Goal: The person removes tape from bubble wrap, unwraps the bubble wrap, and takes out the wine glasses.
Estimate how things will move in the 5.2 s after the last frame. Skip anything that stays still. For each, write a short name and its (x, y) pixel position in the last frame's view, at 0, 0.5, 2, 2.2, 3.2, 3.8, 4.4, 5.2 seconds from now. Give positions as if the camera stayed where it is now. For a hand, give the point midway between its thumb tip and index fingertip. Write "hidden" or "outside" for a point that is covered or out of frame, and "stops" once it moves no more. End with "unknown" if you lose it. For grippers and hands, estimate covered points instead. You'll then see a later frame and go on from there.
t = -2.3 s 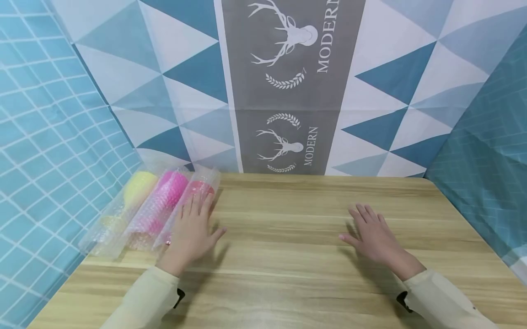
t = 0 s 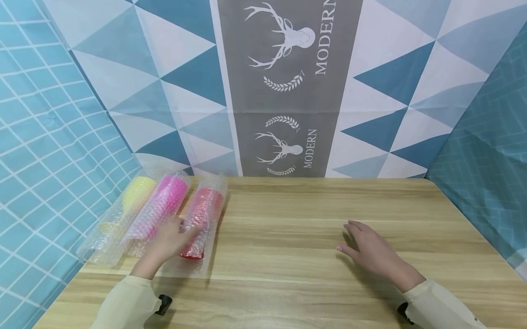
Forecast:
red plastic wine glass: (202, 219) (223, 227) (264, 242) (268, 245) (282, 247) (287, 246) (290, 248) (285, 244)
clear bubble wrap sheet: (199, 227) (221, 234) (264, 248) (269, 250) (283, 251) (291, 254) (295, 256) (291, 253)
left hand: (187, 229) (206, 238) (256, 252) (261, 252) (277, 251) (278, 245) stops
right hand: (339, 237) (336, 236) (325, 233) (322, 232) (302, 222) (296, 216) (297, 217) (293, 216)

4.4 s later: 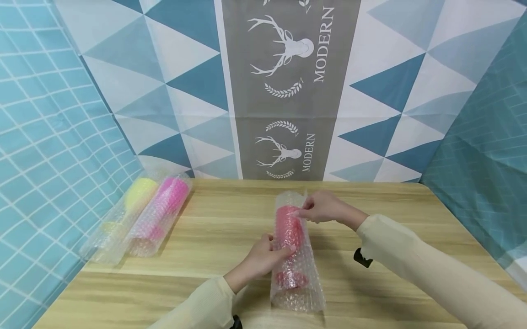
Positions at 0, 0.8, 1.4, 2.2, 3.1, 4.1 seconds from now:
red plastic wine glass: (291, 241) (288, 240) (288, 240) (281, 237) stops
clear bubble wrap sheet: (295, 251) (292, 250) (292, 250) (282, 248) stops
left hand: (280, 245) (279, 245) (278, 245) (270, 240) stops
right hand: (296, 217) (292, 216) (290, 219) (285, 214) (285, 212) (293, 215)

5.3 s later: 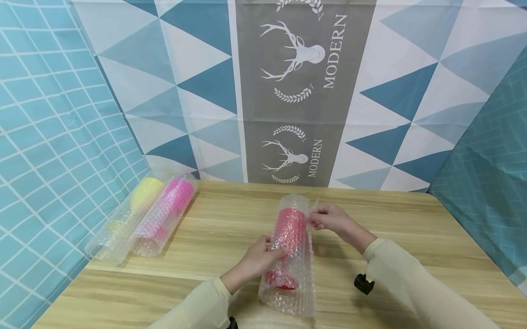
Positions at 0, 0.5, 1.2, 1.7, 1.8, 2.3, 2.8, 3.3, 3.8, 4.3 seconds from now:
red plastic wine glass: (288, 243) (289, 243) (288, 241) (290, 242) (291, 242) (291, 241) (291, 242) (291, 242) (293, 237) (292, 231)
clear bubble wrap sheet: (290, 254) (291, 254) (293, 252) (296, 253) (296, 253) (297, 253) (297, 254) (298, 254) (299, 253) (301, 248)
right hand: (303, 220) (311, 217) (321, 215) (329, 222) (330, 224) (332, 223) (311, 240) (314, 263) (315, 266) (314, 260)

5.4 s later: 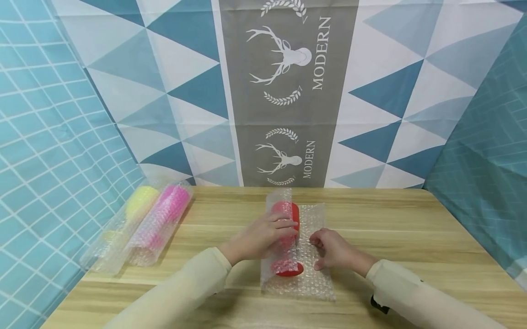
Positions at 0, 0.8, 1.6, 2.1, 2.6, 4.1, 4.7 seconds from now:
clear bubble wrap sheet: (295, 248) (291, 247) (281, 248) (277, 248) stops
left hand: (285, 241) (269, 237) (227, 252) (233, 257) stops

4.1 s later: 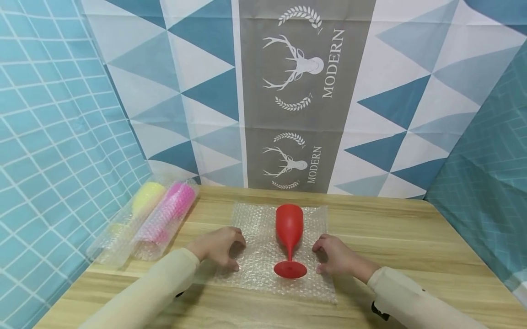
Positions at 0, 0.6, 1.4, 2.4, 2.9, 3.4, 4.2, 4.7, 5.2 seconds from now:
right hand: (311, 264) (311, 264) (311, 263) (315, 268) (314, 262) (312, 245) (307, 224) (299, 215) (292, 210)

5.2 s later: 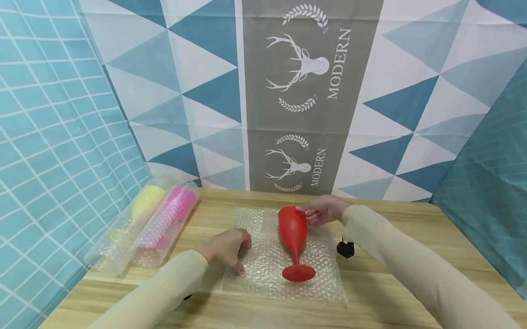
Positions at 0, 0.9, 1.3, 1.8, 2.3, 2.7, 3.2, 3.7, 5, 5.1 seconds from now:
red plastic wine glass: (293, 237) (283, 237) (283, 238) (286, 237) (287, 248) (289, 258) (301, 249) (311, 238) (325, 221) (327, 219)
right hand: (296, 214) (278, 219) (278, 218) (281, 216) (284, 224) (284, 238) (296, 235) (308, 225) (325, 207) (328, 205)

